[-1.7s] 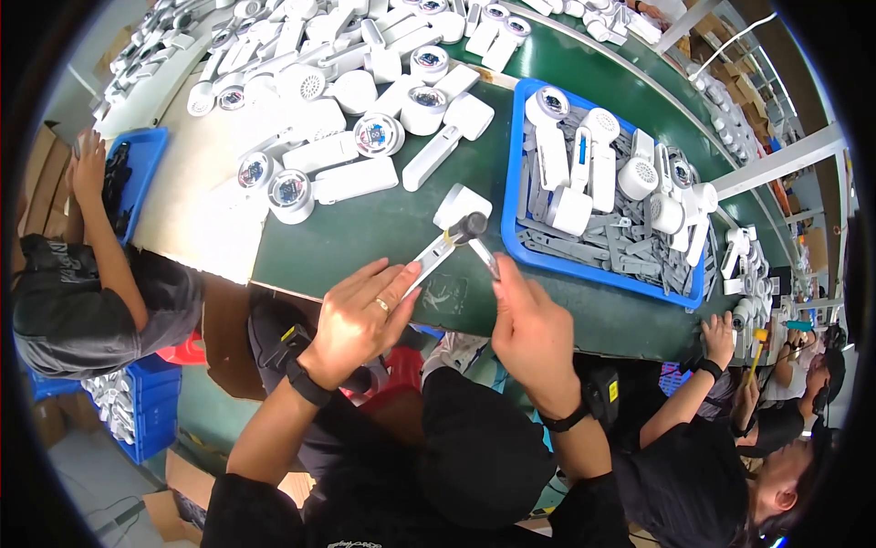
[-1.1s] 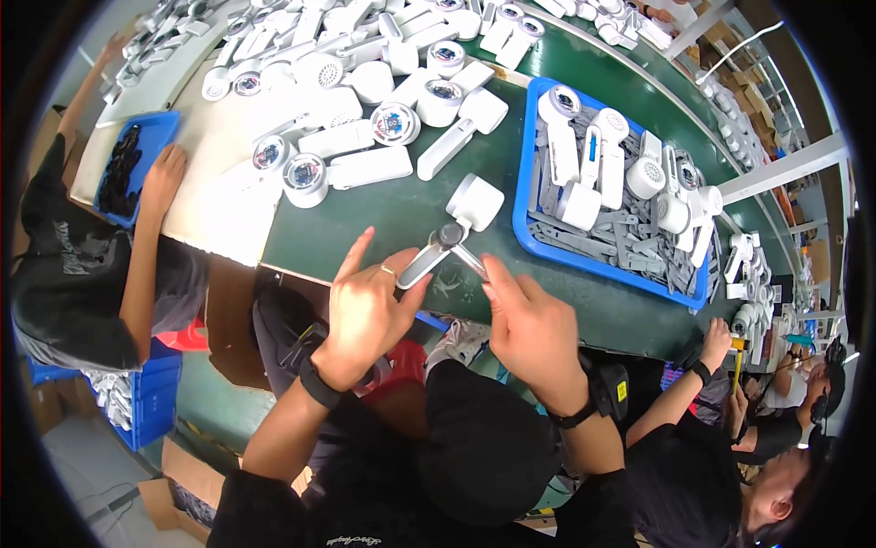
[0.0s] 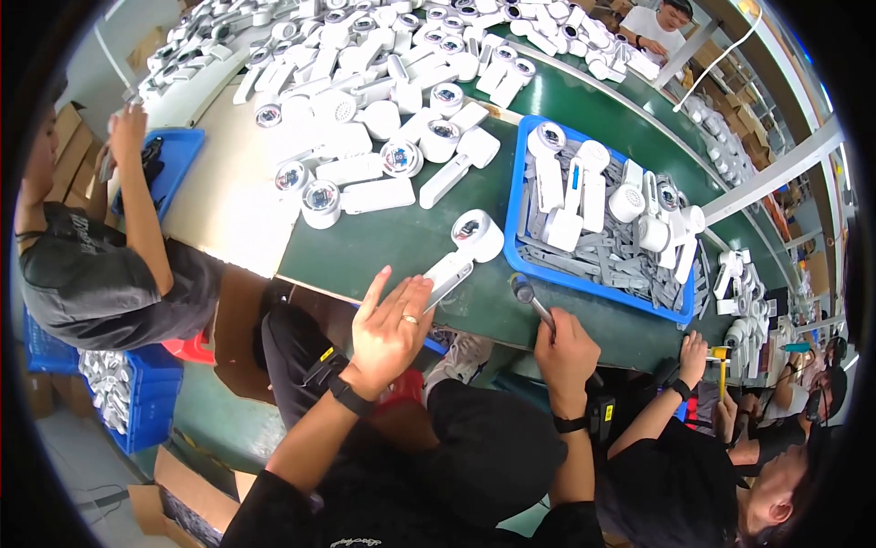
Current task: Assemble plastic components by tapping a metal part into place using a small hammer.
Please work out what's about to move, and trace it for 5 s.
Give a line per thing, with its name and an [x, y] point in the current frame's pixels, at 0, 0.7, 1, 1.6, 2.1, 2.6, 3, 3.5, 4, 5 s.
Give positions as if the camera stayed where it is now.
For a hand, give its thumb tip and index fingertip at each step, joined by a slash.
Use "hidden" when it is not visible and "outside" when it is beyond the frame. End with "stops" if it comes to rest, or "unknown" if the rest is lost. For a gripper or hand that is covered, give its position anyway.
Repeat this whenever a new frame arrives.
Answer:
small hammer with yellow tip: [545, 316] [530, 324] [522, 323] [520, 316] [568, 321] [631, 323] [620, 319] [623, 318] [595, 313] [569, 305]
white handheld fan: [458, 262] [264, 61] hidden hidden hidden hidden hidden hidden hidden hidden
white handheld fan: [569, 207] [569, 207] [569, 207] [564, 204] [486, 236] [475, 297] [475, 297] [475, 297] [482, 297] [480, 281]
grey cover strip: hidden hidden hidden hidden hidden hidden hidden [589, 242] [535, 289] [515, 289]
left hand: [423, 307]/[427, 282] [279, 68]/[261, 76] [304, 64]/[293, 54] [573, 200]/[541, 193] [461, 247]/[482, 216] [535, 260]/[551, 231] [588, 246]/[593, 241] [585, 211]/[583, 212] [479, 288]/[484, 252] [481, 242]/[441, 239]
right hand: [549, 321]/[553, 313] [537, 329]/[544, 321] [535, 330]/[540, 322] [530, 324]/[538, 319] [559, 325]/[561, 331] [618, 315]/[605, 325] [607, 308]/[595, 319] [612, 308]/[595, 302] [561, 306]/[553, 302] [543, 298]/[536, 295]

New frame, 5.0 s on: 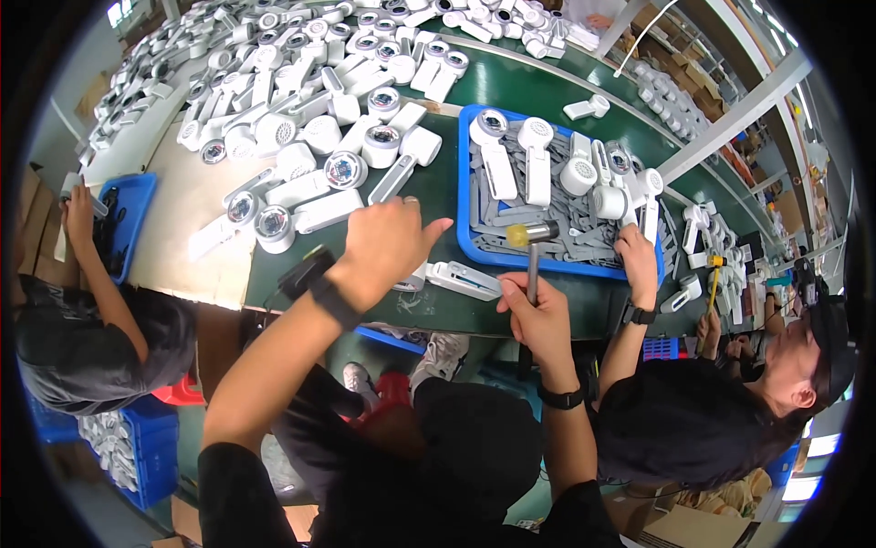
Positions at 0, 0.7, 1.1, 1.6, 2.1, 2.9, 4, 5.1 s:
small hammer with yellow tip: [532, 285] [513, 280] [520, 287] [513, 283] [538, 296] [539, 314] [461, 273] [501, 281]
white handheld fan: [441, 275] [443, 278] [445, 285] [442, 281] [443, 278] [446, 274] [414, 256] [415, 254]
grey cover strip: [476, 278] [465, 282] [469, 288] [466, 285] [478, 287] [479, 285] [401, 274] hidden
left hand: [435, 237]/[395, 241] [444, 290]/[443, 267] [442, 295]/[444, 269] [446, 292]/[457, 264] [464, 293]/[476, 284] [463, 291]/[476, 281] [405, 298]/[399, 277] [409, 289]/[391, 279]
right hand: [505, 282]/[498, 280] [491, 289]/[483, 279] [496, 284]/[482, 285] [488, 281]/[473, 285] [539, 302]/[529, 287] [537, 335]/[544, 300] [477, 293]/[465, 258] [481, 294]/[477, 281]

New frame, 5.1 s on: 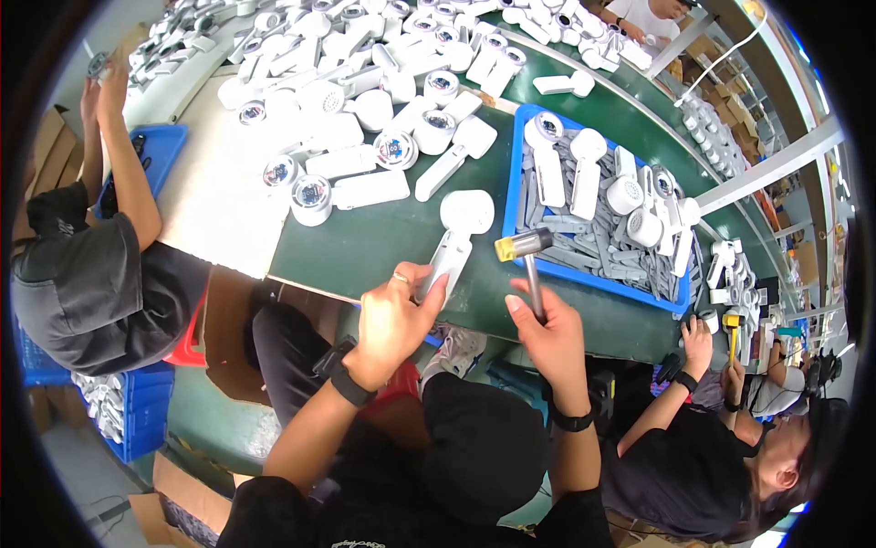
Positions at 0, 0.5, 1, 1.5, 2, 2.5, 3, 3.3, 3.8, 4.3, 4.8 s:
small hammer with yellow tip: [535, 289] [528, 285] [612, 295] [606, 296] [602, 296] [588, 304] [549, 298] [543, 291] [543, 302] [545, 289] [541, 293]
white handheld fan: [453, 248] [472, 271] [474, 278] [474, 278] [474, 278] [479, 278] [471, 279] [474, 279] [472, 287] [468, 277] [468, 280]
grey cover strip: hidden hidden hidden [515, 197] [542, 226] [531, 285] [501, 290] stops
left hand: [441, 283]/[425, 271] [438, 285]/[431, 285] [512, 198]/[515, 181] [501, 205]/[500, 179] [544, 196]/[538, 183] [509, 284]/[509, 247] [478, 292]/[489, 255] [477, 291]/[482, 268] [472, 292]/[479, 269] [470, 289]/[479, 267] [482, 302]/[500, 290]
right hand: [514, 299]/[511, 285] [500, 298]/[507, 287] [588, 289]/[579, 285] [581, 290]/[573, 288] [586, 287]/[572, 279] [559, 304]/[553, 295] [528, 306]/[523, 290] [529, 303]/[522, 291] [522, 298]/[504, 296] stops

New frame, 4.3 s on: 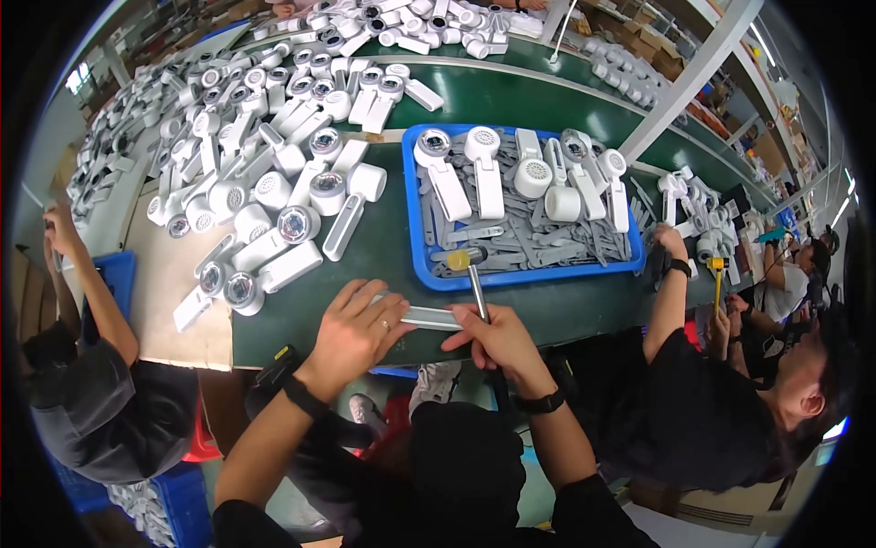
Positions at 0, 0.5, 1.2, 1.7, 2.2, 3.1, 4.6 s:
small hammer with yellow tip: [480, 301] [477, 307] [496, 340] [498, 338] [474, 320] [406, 298] [465, 319]
white handheld fan: [408, 314] [409, 317] [409, 318] [407, 317] [372, 294] [380, 294] [231, 149]
grey cover strip: [431, 316] [435, 322] [441, 323] [440, 323] [353, 326] [361, 313] hidden
left hand: [404, 328]/[403, 307] [420, 336]/[431, 320] [421, 334]/[432, 320] [418, 332]/[431, 320] [337, 331]/[351, 316] [360, 342]/[358, 321] [218, 180]/[169, 149]
right hand: [456, 309]/[444, 314] [454, 314]/[443, 317] [504, 359]/[503, 325] [508, 356]/[502, 326] [486, 342]/[476, 310] [437, 322]/[416, 292] [481, 325]/[469, 302]

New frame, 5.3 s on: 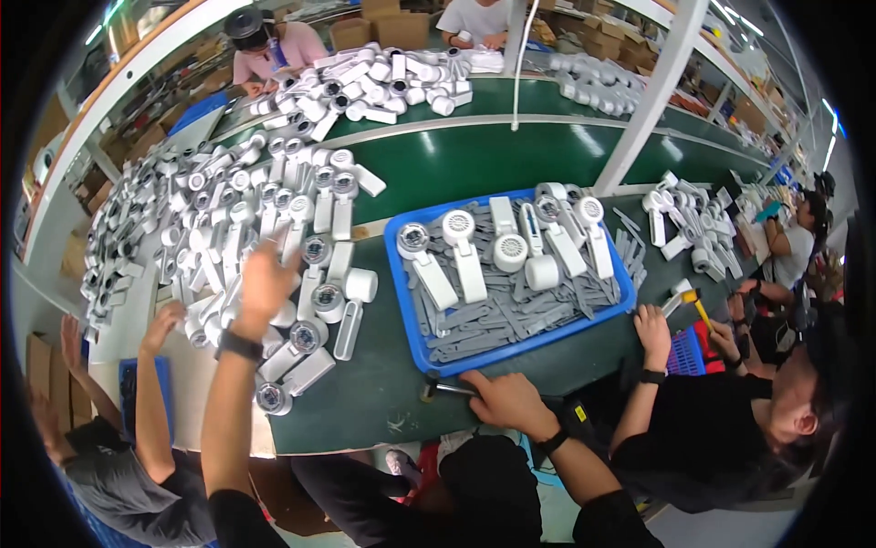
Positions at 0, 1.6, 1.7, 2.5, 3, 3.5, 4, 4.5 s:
small hammer with yellow tip: [463, 392] [555, 354] [553, 355] [526, 350] [545, 367] [552, 372] [489, 390] [490, 386]
white handheld fan: [426, 266] [426, 266] [426, 266] [426, 266] [426, 266] [424, 400] stops
grey cover strip: hidden hidden hidden [473, 355] [495, 378] [495, 381] [442, 401] [445, 397]
left hand: [297, 254]/[288, 231] [486, 317]/[503, 305] [487, 314]/[506, 305] [439, 386]/[468, 365] [406, 425]/[395, 389] [406, 396]/[380, 380] [428, 411]/[418, 388] [429, 409]/[418, 386]
right hand: [477, 399]/[468, 379] [538, 358]/[525, 351] [537, 358]/[524, 352] [494, 360]/[485, 352] [517, 380]/[514, 378] [524, 381]/[521, 382] [469, 397]/[464, 389] [473, 396]/[468, 388]

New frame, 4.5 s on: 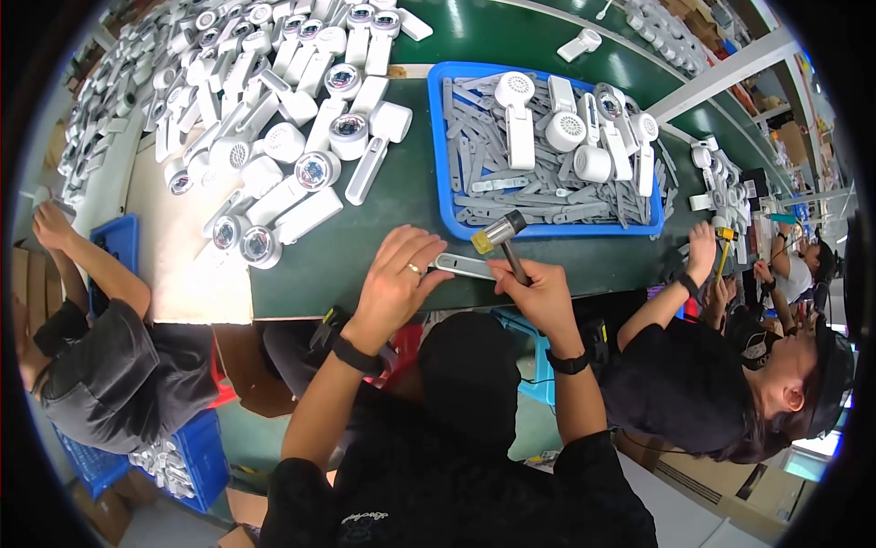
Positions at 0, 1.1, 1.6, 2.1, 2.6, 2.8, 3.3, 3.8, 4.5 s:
small hammer with yellow tip: [516, 264] [507, 255] [499, 261] [543, 293] [536, 291] [524, 291] [508, 282] [531, 277] [476, 255]
white handheld fan: [442, 260] [443, 258] [447, 263] [449, 258] [450, 259] [451, 261] [438, 259] [441, 257] [415, 262]
left hand: [447, 275]/[444, 245] [440, 276]/[444, 253] [452, 282]/[466, 270] [449, 276]/[469, 263] [451, 274]/[471, 262] [459, 274]/[470, 258] [442, 272]/[439, 251] [436, 275]/[441, 237] [389, 201]/[353, 224]
right hand: [496, 271]/[490, 262] [487, 260]/[476, 260] [480, 265]/[470, 265] [544, 308]/[549, 282] [536, 307]/[539, 282] [527, 303]/[530, 279] [511, 300]/[511, 271] [523, 288]/[532, 264] [461, 271]/[467, 248]

